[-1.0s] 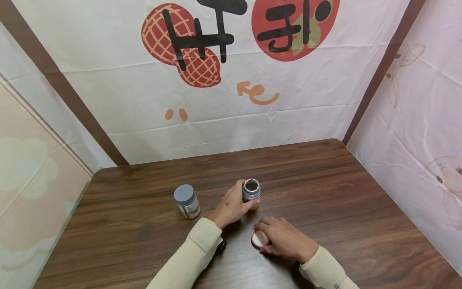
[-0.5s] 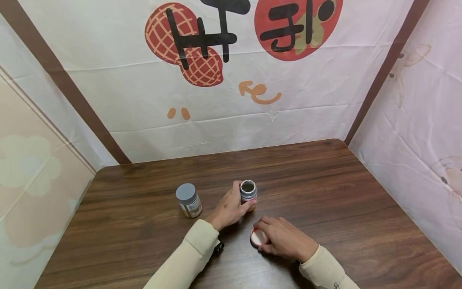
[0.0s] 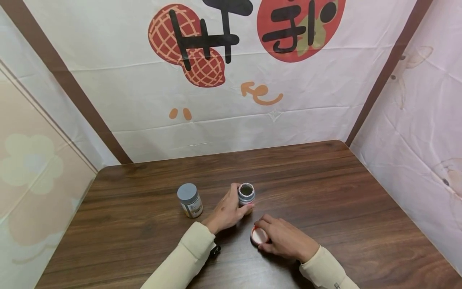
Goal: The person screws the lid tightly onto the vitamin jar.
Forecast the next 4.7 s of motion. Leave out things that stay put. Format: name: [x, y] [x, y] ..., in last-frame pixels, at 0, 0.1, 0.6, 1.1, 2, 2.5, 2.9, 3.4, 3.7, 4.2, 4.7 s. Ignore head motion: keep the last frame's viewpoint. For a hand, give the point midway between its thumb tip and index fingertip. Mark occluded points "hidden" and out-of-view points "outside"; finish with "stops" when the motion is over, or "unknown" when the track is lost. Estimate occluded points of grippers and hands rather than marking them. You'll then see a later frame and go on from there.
gray vitamin jar: [246, 197] [246, 197] [244, 201] [242, 204] [238, 208] stops
gray jar lid with orange inside: [259, 236] [259, 235] [260, 231] [261, 221] [261, 209] [260, 208] [260, 207] [258, 207] [255, 206] [251, 206] [250, 207]
left hand: [238, 195] [239, 195] [237, 200] [236, 203] [234, 209] [235, 210] unknown
right hand: [247, 236] [247, 236] [248, 232] [250, 221] [250, 208] [247, 206] [246, 206] [243, 207] [242, 207] [239, 206] [237, 205]

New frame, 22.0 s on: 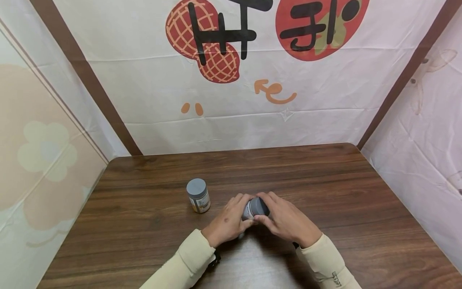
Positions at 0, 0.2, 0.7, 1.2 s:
right hand: [246, 207] [246, 206] [248, 204] [255, 205]

